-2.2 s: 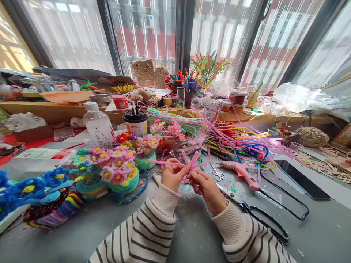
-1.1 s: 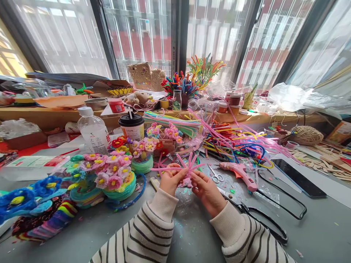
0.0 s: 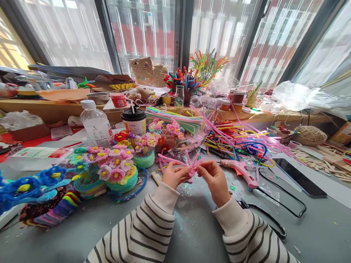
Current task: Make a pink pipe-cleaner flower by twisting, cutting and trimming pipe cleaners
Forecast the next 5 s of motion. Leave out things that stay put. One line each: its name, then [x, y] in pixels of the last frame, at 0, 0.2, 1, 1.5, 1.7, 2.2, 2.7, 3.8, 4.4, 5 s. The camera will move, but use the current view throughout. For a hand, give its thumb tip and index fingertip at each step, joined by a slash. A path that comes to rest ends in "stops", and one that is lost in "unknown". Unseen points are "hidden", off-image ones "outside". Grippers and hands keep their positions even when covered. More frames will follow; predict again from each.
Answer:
left hand: [191, 168]/[181, 165] [190, 167]/[179, 164] [190, 165]/[179, 164] [189, 167]/[179, 164] [190, 167]/[179, 165] [191, 167]/[180, 162] [193, 172]/[193, 169] [192, 170]/[187, 166] [197, 171]/[184, 163] [195, 171]/[179, 166]
right hand: [198, 168]/[201, 168] [198, 170]/[198, 166] [197, 174]/[193, 175] [197, 175]/[192, 166] [196, 174]/[191, 170] [195, 173]/[194, 174] [196, 172]/[199, 178] stops

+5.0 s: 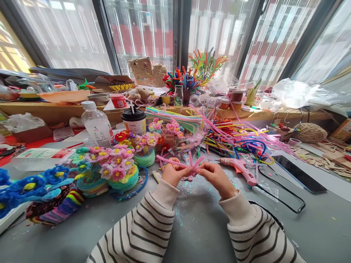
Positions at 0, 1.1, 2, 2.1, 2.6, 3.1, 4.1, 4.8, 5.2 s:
left hand: [195, 169]/[179, 164] [194, 164]/[180, 160] [194, 167]/[183, 160] [194, 168]/[182, 161] [195, 170]/[193, 170] [195, 181]/[193, 181] [196, 177]/[194, 178] [191, 168]/[190, 167] [192, 168]/[190, 168]
right hand: [197, 170]/[199, 175] [199, 165]/[196, 167] [198, 166]/[197, 167] [197, 166]/[196, 166] [198, 167]/[196, 168] [197, 172]/[197, 177] [199, 169]/[199, 173] [198, 172]/[195, 166] [201, 166]/[198, 168]

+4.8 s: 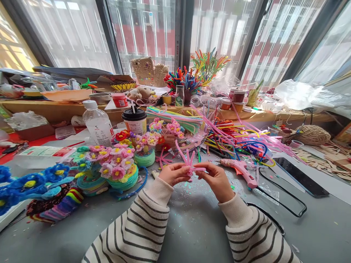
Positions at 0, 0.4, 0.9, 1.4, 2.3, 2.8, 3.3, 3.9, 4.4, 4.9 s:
right hand: [198, 173]/[195, 167] [201, 167]/[198, 169] [197, 169]/[198, 170] [197, 172]/[194, 169] [198, 176]/[191, 167] [195, 175]/[190, 170] [195, 174]/[192, 173] [194, 171]/[192, 174] [197, 172]/[195, 173] [194, 175]/[191, 173]

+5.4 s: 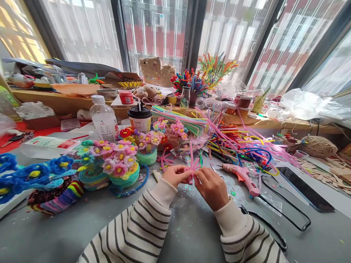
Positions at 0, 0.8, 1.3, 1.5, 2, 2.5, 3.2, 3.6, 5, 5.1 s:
pink pipe-cleaner flower: [192, 172] [194, 168] [195, 168] [194, 169] [194, 171] [193, 170] [193, 173] [196, 181] [193, 170] [194, 170]
left hand: [194, 172]/[192, 172] [194, 171]/[195, 168] [195, 169]/[193, 167] [195, 170]/[193, 168] [193, 170]/[192, 168] [194, 169]/[192, 168] [194, 172]/[190, 169] [198, 185]/[191, 182] [193, 169]/[190, 169] [193, 168]/[189, 169]
right hand: [195, 177]/[194, 178] [197, 171]/[198, 177] [200, 169]/[198, 173] [198, 170]/[196, 177] [198, 171]/[195, 174] [198, 171]/[196, 173] [201, 170]/[197, 172] [201, 172]/[199, 177] [200, 174]/[196, 169] [200, 173]/[196, 169]

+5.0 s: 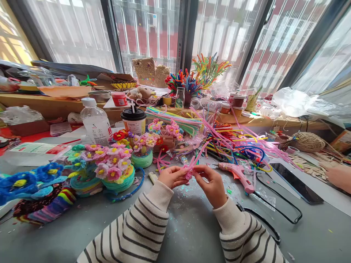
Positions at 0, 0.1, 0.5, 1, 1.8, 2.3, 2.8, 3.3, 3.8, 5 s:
left hand: [189, 170]/[186, 171] [189, 169]/[185, 171] [188, 169]/[185, 170] [189, 171]/[185, 170] [189, 170]/[183, 171] [188, 171]/[187, 172] [191, 176]/[194, 177] [189, 171]/[186, 172] [188, 171]/[187, 175] [191, 171]/[186, 171]
right hand: [195, 175]/[192, 170] [196, 174]/[192, 170] [196, 175]/[191, 171] [194, 178]/[189, 176] [193, 174]/[191, 173] [192, 174]/[192, 176] [193, 175]/[197, 182] [194, 176]/[190, 172] [192, 176]/[191, 179] [196, 171]/[194, 175]

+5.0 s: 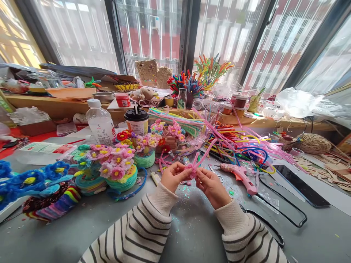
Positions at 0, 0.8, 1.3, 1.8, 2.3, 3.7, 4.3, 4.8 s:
pink pipe-cleaner flower: [193, 169] [189, 168] [181, 161] [181, 160] [191, 170] [191, 173] [190, 176] [191, 173]
left hand: [193, 171]/[188, 171] [193, 172]/[191, 167] [183, 162]/[182, 161] [181, 160]/[181, 158] [191, 168]/[191, 168] [191, 169]/[186, 171] [191, 168]/[189, 170] [193, 172]/[190, 169]
right hand: [198, 171]/[196, 175] [202, 168]/[200, 166] [201, 169]/[200, 168] [212, 165]/[205, 166] [202, 171]/[199, 167] [195, 176]/[194, 173] [197, 178]/[191, 176] [197, 178]/[192, 179]

